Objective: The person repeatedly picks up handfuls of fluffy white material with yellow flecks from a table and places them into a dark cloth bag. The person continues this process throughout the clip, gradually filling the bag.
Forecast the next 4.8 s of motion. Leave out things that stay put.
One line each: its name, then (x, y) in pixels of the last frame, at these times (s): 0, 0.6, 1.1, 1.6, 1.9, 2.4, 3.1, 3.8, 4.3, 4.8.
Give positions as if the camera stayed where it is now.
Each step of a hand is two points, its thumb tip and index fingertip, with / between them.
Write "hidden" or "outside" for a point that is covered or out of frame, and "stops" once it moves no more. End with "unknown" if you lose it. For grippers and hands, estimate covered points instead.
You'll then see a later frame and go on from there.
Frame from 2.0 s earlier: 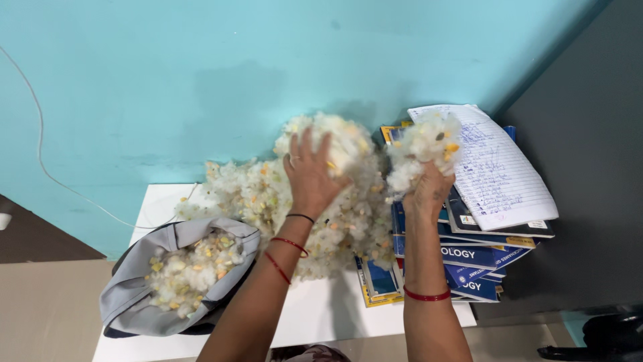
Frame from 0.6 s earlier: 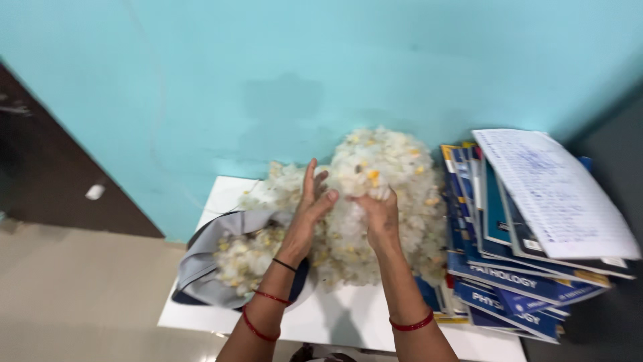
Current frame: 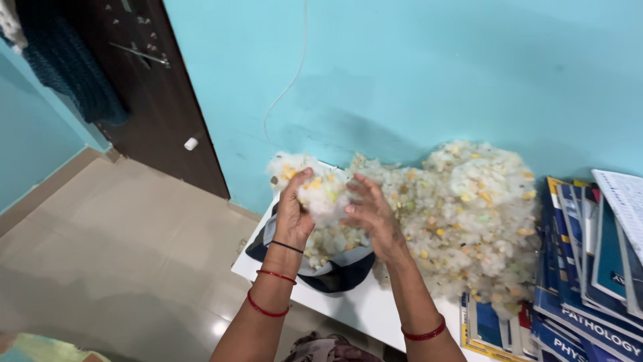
handful of white fluffy stuffing with yellow flecks: (312, 188) (317, 197) (306, 192) (313, 200) (311, 198) (320, 197) (326, 199) (325, 205) (330, 204) (339, 201)
left hand: (308, 171)/(313, 168) (331, 204)/(327, 190) (313, 199)/(311, 188) (321, 209)/(316, 194) (314, 207)/(310, 194) (319, 211)/(312, 198) (324, 215)/(318, 199) (334, 210)/(335, 200) (333, 216)/(332, 206) (326, 213)/(321, 210)
right hand: (350, 209)/(357, 176) (340, 210)/(340, 189) (382, 197)/(387, 190) (347, 204)/(350, 197) (377, 197)/(381, 175) (380, 192)/(385, 183) (373, 194)/(373, 185) (340, 208)/(346, 197) (337, 207)/(341, 189) (379, 186)/(379, 178)

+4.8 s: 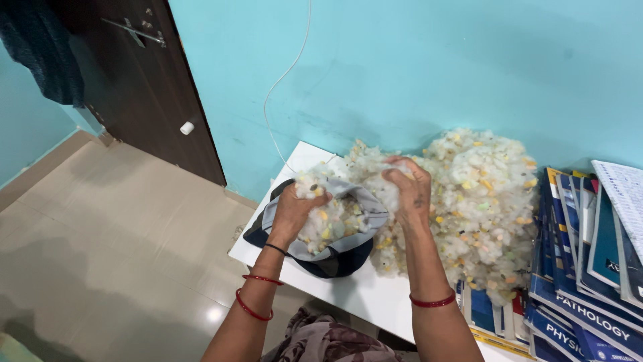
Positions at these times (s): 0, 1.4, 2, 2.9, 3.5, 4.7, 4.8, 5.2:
handful of white fluffy stuffing with yellow flecks: (344, 185) (352, 186) (342, 189) (351, 180) (328, 175) (202, 195) (198, 197) (205, 197)
left hand: (331, 197)/(325, 195) (341, 203)/(326, 152) (336, 207)/(330, 151) (336, 193)/(316, 146) (336, 185)/(324, 154) (147, 209)/(132, 199) (139, 208)/(126, 201) (195, 191)/(183, 180)
right hand: (385, 171)/(385, 163) (367, 177)/(366, 169) (341, 189)/(342, 187) (377, 169)/(377, 159) (334, 183)/(332, 181) (233, 177)/(232, 160) (230, 182)/(226, 160) (216, 203)/(216, 195)

